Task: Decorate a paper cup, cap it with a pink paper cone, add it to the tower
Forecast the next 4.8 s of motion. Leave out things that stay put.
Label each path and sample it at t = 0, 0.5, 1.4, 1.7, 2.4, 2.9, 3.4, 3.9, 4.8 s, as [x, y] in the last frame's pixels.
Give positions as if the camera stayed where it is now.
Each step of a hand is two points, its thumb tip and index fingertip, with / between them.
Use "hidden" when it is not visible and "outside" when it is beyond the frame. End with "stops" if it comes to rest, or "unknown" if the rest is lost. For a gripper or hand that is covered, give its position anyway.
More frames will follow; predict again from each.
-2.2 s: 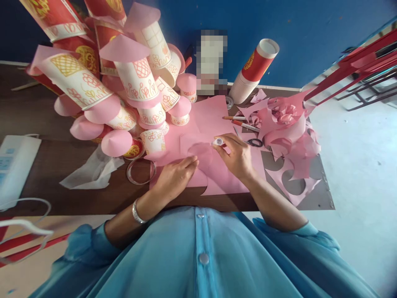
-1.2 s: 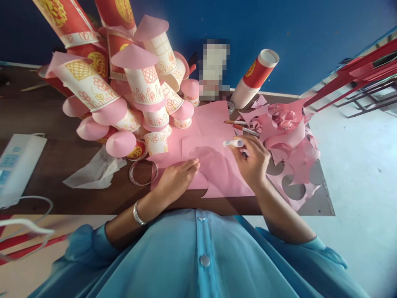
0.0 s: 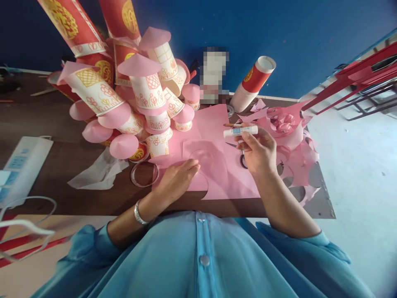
white glue stick: [241, 132] [212, 158] [209, 158] [211, 158] [218, 156] [209, 168] [215, 173] [247, 139] [248, 133]
left hand: [193, 171]/[199, 168] [218, 161]/[216, 148] [216, 159]/[212, 150] [213, 159]/[213, 150] [206, 163]/[200, 142] [196, 173]/[206, 148] [211, 180]/[206, 141] [198, 172]/[200, 152] [197, 161]/[198, 156]
right hand: [241, 133]/[241, 129] [223, 151]/[218, 155] [227, 155]/[219, 155] [219, 165]/[220, 154] [225, 160]/[222, 152] [218, 171]/[212, 167] [214, 177]/[211, 173] [249, 141]/[247, 137] [210, 164]/[209, 152]

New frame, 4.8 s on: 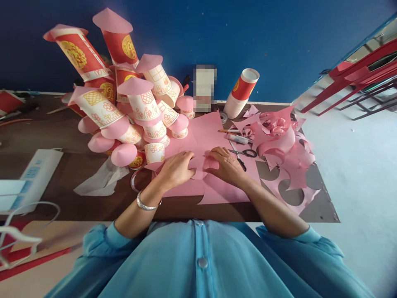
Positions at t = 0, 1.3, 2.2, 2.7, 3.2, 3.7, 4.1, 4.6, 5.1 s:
pink paper cone: [198, 164] [205, 160] [206, 161] [205, 160] [205, 160] [204, 160] [203, 161] [205, 163] [205, 164]
left hand: [192, 167]/[193, 162] [208, 154]/[201, 163] [207, 153]/[203, 161] [208, 154]/[204, 160] [207, 154]/[203, 159] [208, 154]/[203, 159] [208, 152]/[203, 159] [206, 156]/[202, 161] [206, 157]/[201, 162]
right hand: [206, 169]/[204, 157] [207, 153]/[213, 156] [210, 154]/[211, 148] [204, 161]/[207, 146] [205, 161]/[207, 146] [203, 162]/[205, 147] [206, 160]/[208, 144] [209, 157]/[210, 144] [212, 152]/[211, 142]

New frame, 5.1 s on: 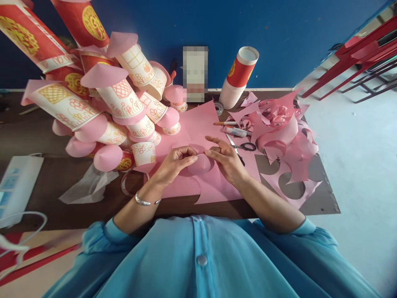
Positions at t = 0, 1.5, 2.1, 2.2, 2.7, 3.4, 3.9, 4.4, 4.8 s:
pink paper cone: [199, 163] [199, 163] [200, 163] [199, 164] [197, 157] [197, 150] [201, 154] [204, 158] [195, 180]
left hand: [199, 156]/[194, 161] [198, 151]/[193, 158] [198, 153]/[193, 158] [198, 154]/[193, 159] [192, 147]/[186, 154] [189, 144]/[185, 151] [191, 148]/[189, 156] [196, 156]/[193, 162] [185, 178]/[181, 185]
right hand: [206, 150]/[205, 138] [201, 161]/[199, 145] [208, 147]/[202, 142] [205, 152]/[202, 142] [215, 140]/[207, 139] [208, 149]/[210, 156] [214, 155]/[206, 151] [209, 157]/[204, 150] [207, 160]/[199, 155]

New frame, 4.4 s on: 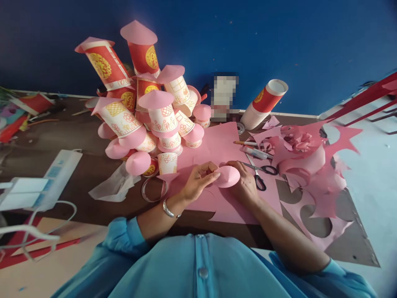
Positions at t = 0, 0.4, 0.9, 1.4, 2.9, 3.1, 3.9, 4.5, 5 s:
pink paper cone: [227, 176] [220, 201] [162, 219] [154, 217] [155, 215] [155, 215] [164, 205] [165, 207] [174, 185]
decorated white paper cup with pink roof: [167, 163] [167, 163] [167, 163] [165, 168] hidden [141, 72] stops
left hand: [220, 173]/[215, 179] [211, 195]/[204, 201] [152, 218]/[154, 219] [143, 218]/[146, 218] [145, 214]/[148, 216] [145, 215]/[148, 216] [153, 206]/[154, 204] [155, 205]/[157, 204] [147, 203]/[148, 199]
right hand: [228, 174]/[224, 167] [226, 177]/[218, 171] [190, 162]/[170, 162] [175, 165]/[162, 166] unknown

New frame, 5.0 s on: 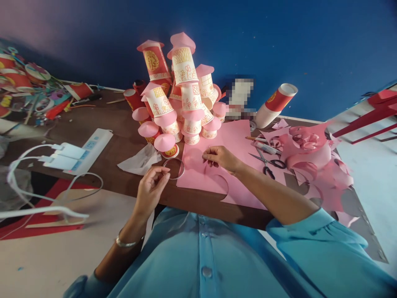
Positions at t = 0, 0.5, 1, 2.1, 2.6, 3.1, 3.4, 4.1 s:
pink paper cone: [194, 160] [191, 154] stops
left hand: [169, 173]/[169, 171] [173, 179]/[175, 178] [169, 181]/[172, 178] [205, 190]/[208, 186] [207, 185]/[211, 179] [207, 181]/[215, 174] [209, 174]/[218, 167] [219, 195]/[217, 164]
right hand: [199, 157]/[204, 159] [198, 151]/[198, 149] [198, 208]/[193, 187] [228, 179]/[224, 163] [231, 179]/[230, 160] [226, 221]/[219, 214] [237, 171]/[236, 155] [238, 169]/[245, 150]

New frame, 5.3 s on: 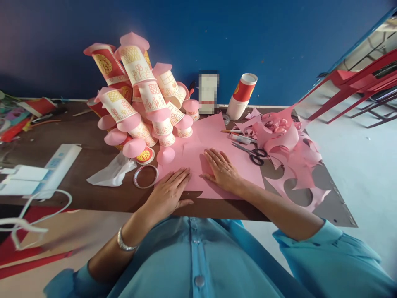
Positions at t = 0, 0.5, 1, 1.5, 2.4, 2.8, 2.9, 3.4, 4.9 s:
left hand: [192, 198]/[193, 174] [211, 175]/[209, 149] [208, 171]/[209, 150] [206, 167]/[209, 150] [207, 164]/[210, 153] [206, 163]/[211, 154] [206, 163]/[212, 154] [203, 160]/[201, 164] [201, 159]/[204, 158]
right hand: [201, 173]/[203, 152] [207, 161]/[208, 145] [214, 156]/[210, 144] [214, 156]/[209, 144] [214, 152]/[215, 155] [214, 154]/[215, 155] [216, 153]/[215, 155] [226, 146]/[225, 150] [244, 108]/[256, 92]

